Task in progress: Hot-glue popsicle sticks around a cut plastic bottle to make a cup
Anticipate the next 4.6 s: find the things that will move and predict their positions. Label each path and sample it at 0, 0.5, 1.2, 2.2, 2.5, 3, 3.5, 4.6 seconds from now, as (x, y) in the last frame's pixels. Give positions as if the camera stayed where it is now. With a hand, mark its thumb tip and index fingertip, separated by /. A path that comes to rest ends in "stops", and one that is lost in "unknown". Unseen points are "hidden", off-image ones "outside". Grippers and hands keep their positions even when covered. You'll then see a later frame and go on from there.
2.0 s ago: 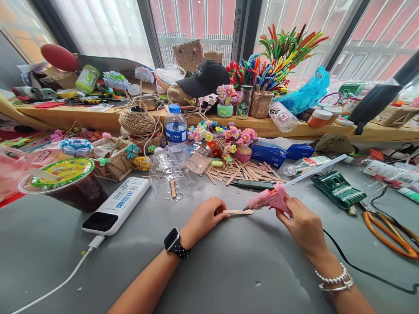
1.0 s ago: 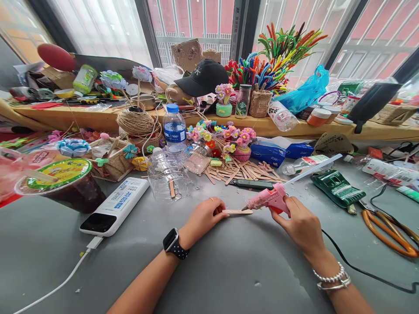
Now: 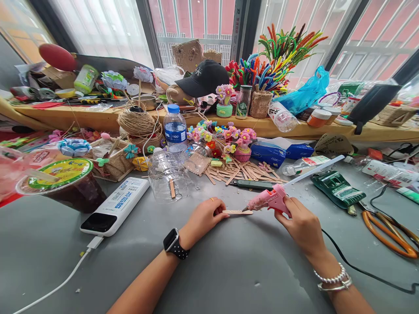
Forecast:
right hand: (280, 207)/(279, 204) (281, 207)/(279, 201) (284, 205)/(280, 191) (286, 206)/(281, 196) (286, 206)/(282, 200) (281, 206)/(284, 199) (284, 206)/(285, 202) (285, 206)/(283, 200)

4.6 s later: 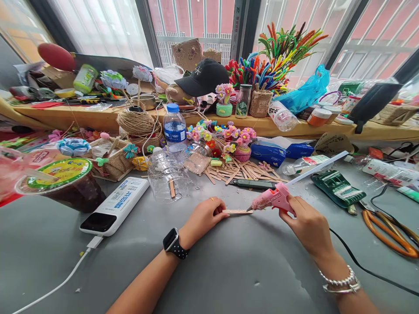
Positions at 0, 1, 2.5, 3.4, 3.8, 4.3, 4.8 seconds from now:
pink hot glue gun: (277, 197) (280, 196) (281, 196) (274, 197) (264, 198) (260, 200) (260, 200)
right hand: (285, 206)/(283, 199) (288, 205)/(287, 198) (292, 205)/(288, 196) (272, 206)/(279, 201) (264, 208)/(271, 199) (263, 209)/(266, 199) (264, 208)/(265, 198)

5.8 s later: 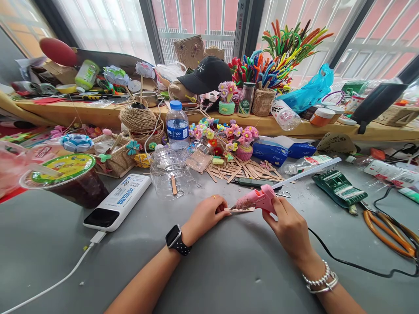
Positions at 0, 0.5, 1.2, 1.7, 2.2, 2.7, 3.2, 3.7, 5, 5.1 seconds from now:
pink hot glue gun: (262, 198) (262, 198) (264, 198) (266, 197) (270, 196) (275, 195) (284, 193) stops
right hand: (268, 206)/(267, 196) (269, 206)/(268, 197) (271, 206)/(269, 197) (273, 206)/(272, 198) (276, 205)/(276, 197) (283, 204)/(282, 196) (291, 202)/(293, 195) stops

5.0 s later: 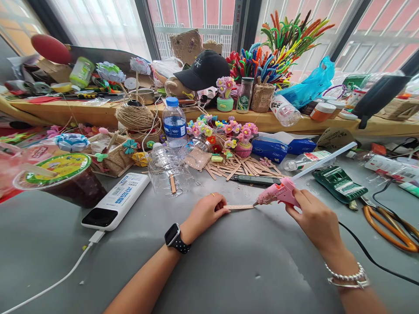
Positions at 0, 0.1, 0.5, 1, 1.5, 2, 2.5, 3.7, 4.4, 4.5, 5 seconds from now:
pink hot glue gun: (283, 191) (283, 191) (293, 186) (303, 185) (292, 193) (281, 197) (277, 196) (284, 197) stops
wooden popsicle stick: (239, 207) (239, 207) (239, 207) (239, 207) (242, 202) (243, 199) (244, 201) (243, 200) (231, 202) (229, 200) (223, 196)
left hand: (228, 209)/(226, 210) (228, 209)/(226, 210) (228, 209)/(226, 209) (228, 209)/(225, 209) (229, 203)/(225, 204) (230, 202)/(225, 202) (230, 205)/(224, 204) (231, 204)/(226, 205) (227, 205)/(227, 208) (225, 204)/(227, 205) (220, 199)/(224, 202)
right hand: (292, 200)/(290, 191) (293, 200)/(290, 192) (295, 196)/(300, 189) (294, 194)/(309, 205) (286, 200)/(294, 207) (278, 203)/(288, 201) (282, 194)/(283, 191) (266, 207)/(265, 197) (239, 205)/(234, 201) (236, 202)/(230, 199) (232, 198)/(226, 198)

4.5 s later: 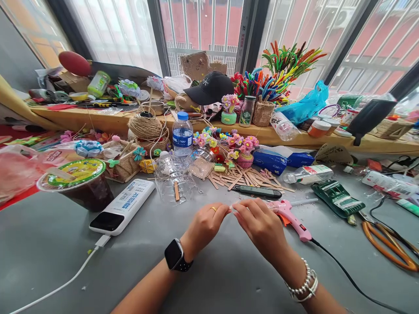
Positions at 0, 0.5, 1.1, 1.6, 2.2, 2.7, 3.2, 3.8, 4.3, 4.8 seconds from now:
wooden popsicle stick: (232, 208) (226, 204) (233, 199) (234, 197) (235, 194) (226, 203) (222, 207) (222, 204) (233, 193) (268, 173)
left hand: (228, 213)/(230, 214) (223, 208)/(227, 211) (224, 210)/(228, 210) (225, 211)/(229, 209) (224, 208)/(225, 209) (217, 191)/(224, 200) (217, 193)/(221, 201) (215, 192)/(216, 201) (209, 188)/(218, 197) (213, 177)/(213, 175)
right hand: (239, 211)/(233, 208) (235, 207)/(229, 207) (235, 209)/(229, 208) (235, 211)/(230, 209) (237, 209)/(233, 208) (239, 214)/(235, 215) (235, 219)/(230, 221) (236, 217)/(231, 216) (250, 205)/(249, 205) (288, 186)/(292, 186)

